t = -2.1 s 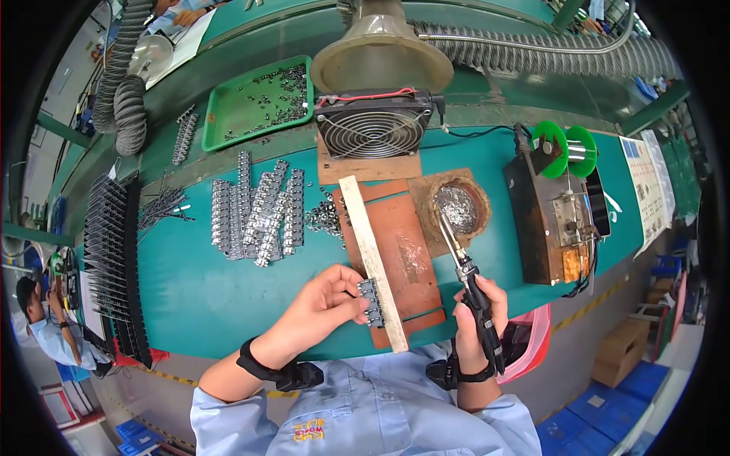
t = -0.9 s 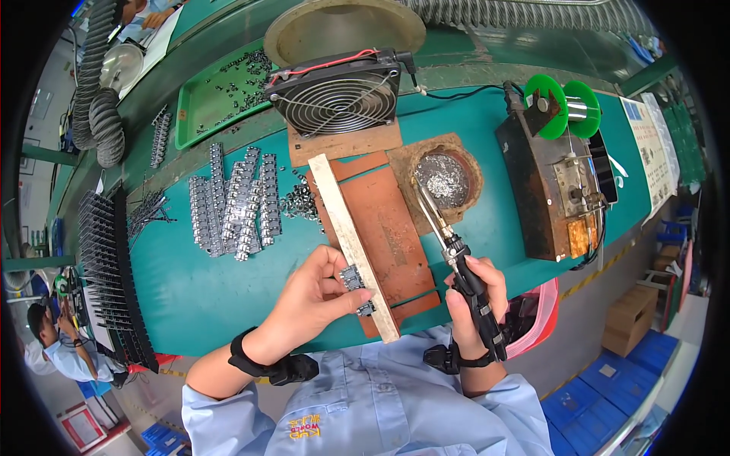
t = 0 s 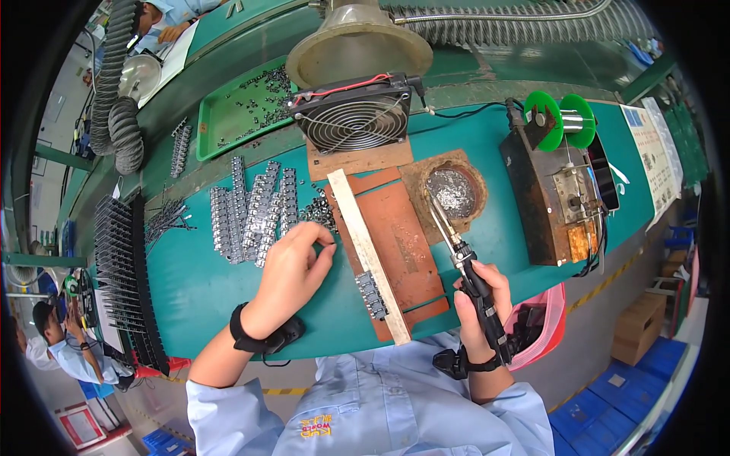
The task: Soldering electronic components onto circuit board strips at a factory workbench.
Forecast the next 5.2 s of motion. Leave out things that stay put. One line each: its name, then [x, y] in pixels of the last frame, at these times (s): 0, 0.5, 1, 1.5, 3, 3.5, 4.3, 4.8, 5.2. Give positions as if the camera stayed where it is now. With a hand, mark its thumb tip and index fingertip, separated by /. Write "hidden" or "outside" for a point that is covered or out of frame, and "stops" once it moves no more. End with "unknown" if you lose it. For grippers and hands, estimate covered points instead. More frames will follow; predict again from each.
black-handled soldering iron: [474, 284] [475, 282] [474, 281] [475, 280] [432, 337] [434, 338] [495, 292] [487, 285] [478, 287]
left hand: [330, 258]/[326, 246] [350, 289]/[345, 277] [353, 292]/[346, 282] [353, 287]/[348, 281] [356, 286]/[352, 279] [357, 285]/[350, 278] [357, 285]/[350, 277] [318, 254]/[312, 246] [303, 235]/[302, 228]
right hand: [455, 297]/[473, 263] [456, 294]/[473, 260] [455, 293]/[472, 263] [457, 300]/[477, 265] [427, 370]/[438, 336] [430, 364]/[438, 334] [472, 310]/[499, 284] [469, 303]/[496, 275] [461, 305]/[488, 279]

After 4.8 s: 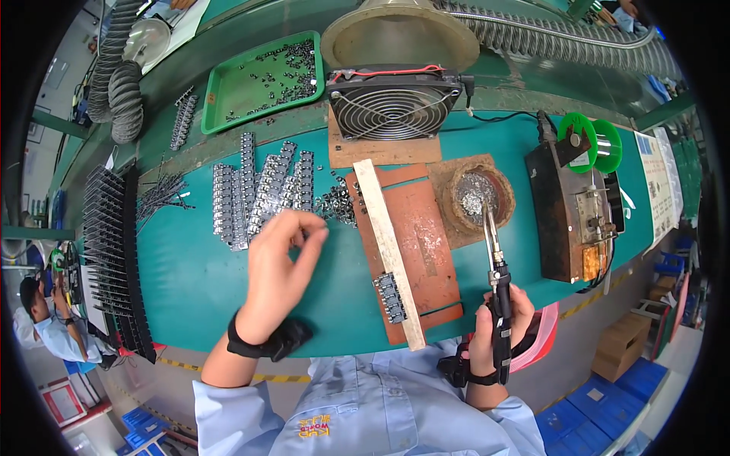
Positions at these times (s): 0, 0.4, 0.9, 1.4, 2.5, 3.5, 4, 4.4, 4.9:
black-handled soldering iron: [501, 294] [493, 295] [492, 294] [492, 297] [488, 332] [451, 347] [454, 346] [452, 348] [488, 310]
left hand: [332, 248]/[327, 239] [317, 226]/[317, 218] [365, 292]/[363, 277] [367, 291]/[366, 272] [371, 298]/[370, 273] unknown
right hand: [481, 310]/[511, 284] [474, 311]/[504, 288] [473, 312]/[502, 288] [472, 313]/[501, 289] [475, 367]/[501, 332] [445, 375]/[460, 343] [450, 372]/[464, 341] [448, 378]/[462, 346] [468, 335]/[495, 303]

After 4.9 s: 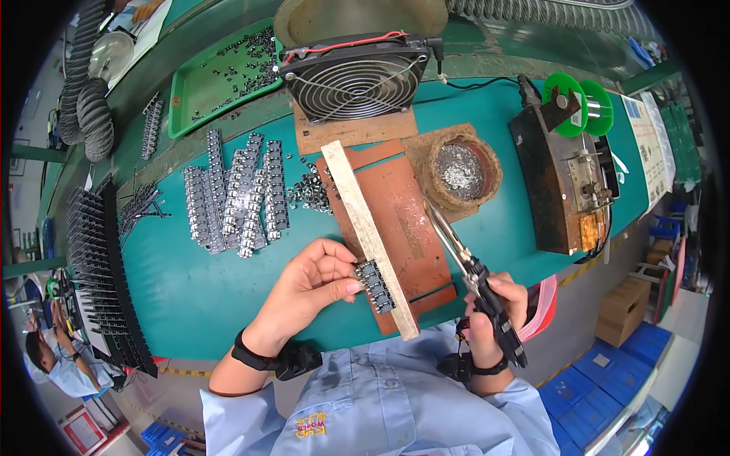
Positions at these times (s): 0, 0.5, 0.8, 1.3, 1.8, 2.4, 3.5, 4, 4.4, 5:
black-handled soldering iron: [482, 291] [476, 279] [471, 297] [446, 335] [446, 335] [466, 329] [484, 265] [490, 275] [481, 283] [479, 278]
left hand: [357, 286]/[351, 261] [342, 274]/[345, 267] [352, 285]/[356, 291] [356, 284]/[361, 293] [359, 285]/[361, 294] [359, 287]/[361, 293] [325, 261]/[336, 266] [290, 213]/[283, 202] [296, 200]/[288, 195] [306, 235]/[304, 226]
right hand: [463, 319]/[489, 282] [458, 300]/[482, 268] [462, 319]/[479, 286] [442, 363]/[453, 328] [446, 362]/[457, 331] [451, 358]/[466, 325] [467, 277]/[491, 247] [471, 262]/[495, 240] [464, 264]/[488, 244] [460, 272]/[483, 253]

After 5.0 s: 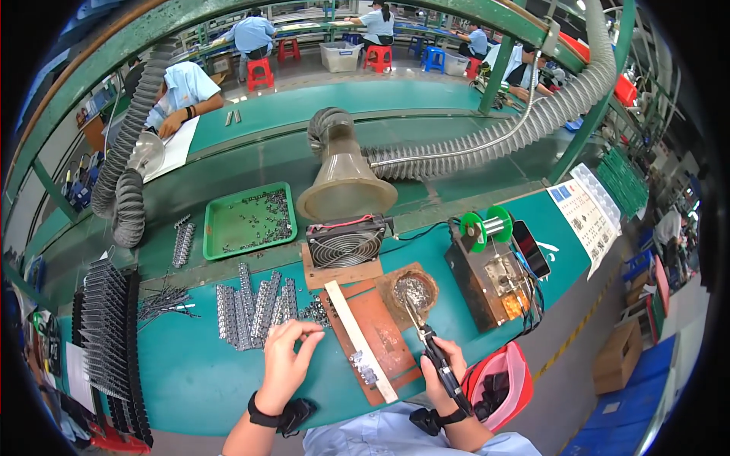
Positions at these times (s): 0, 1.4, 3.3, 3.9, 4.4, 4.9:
left hand: [316, 337]/[315, 331] [348, 387]/[345, 377] [325, 372]/[330, 376] [334, 370]/[336, 373] [327, 369]/[330, 371] [324, 369]/[328, 372]
right hand: [423, 358]/[436, 341] [411, 377]/[424, 354] stops

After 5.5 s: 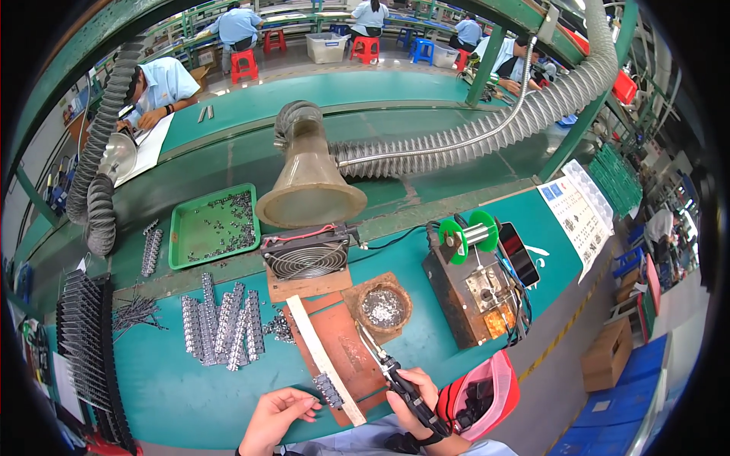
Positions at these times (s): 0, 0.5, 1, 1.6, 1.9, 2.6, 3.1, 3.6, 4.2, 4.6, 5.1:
black-handled soldering iron: [399, 382] [399, 383] [402, 384] [404, 379] [404, 378] [406, 403] [397, 423] [393, 423] [393, 421] [401, 413] [428, 368]
left hand: [308, 400]/[313, 402] [310, 401]/[316, 401] [313, 403]/[317, 405] [320, 400]/[324, 402] [320, 398]/[326, 400] stops
right hand: [388, 394]/[400, 373] [386, 391]/[400, 372] [387, 397]/[400, 375] [392, 400]/[410, 373] [391, 401]/[411, 373] [403, 423]/[413, 396] [398, 439]/[400, 419] [396, 440]/[398, 420] [395, 437]/[397, 419] [401, 432]/[406, 408] [411, 383]/[427, 357]

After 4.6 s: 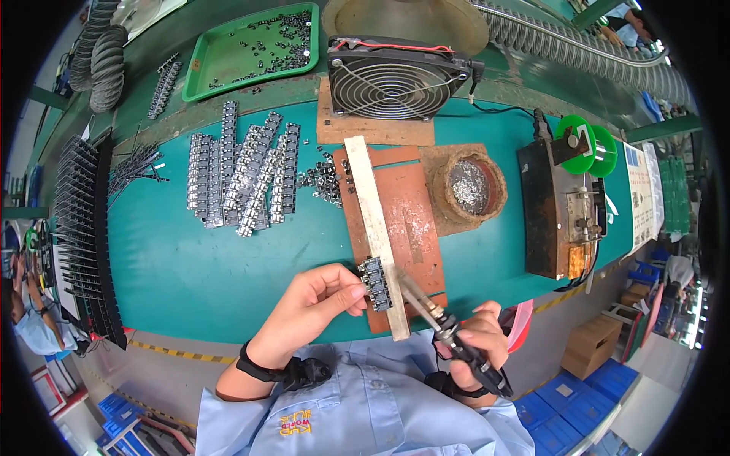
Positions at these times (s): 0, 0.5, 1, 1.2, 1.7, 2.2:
black-handled soldering iron: [454, 337] [499, 287] [478, 287] [471, 304] [443, 343] [446, 347]
right hand: [445, 363]/[462, 333] [474, 300]/[500, 272] [453, 302]/[482, 273] [455, 335]/[480, 303] [434, 367]/[452, 342] [438, 376]/[458, 342]

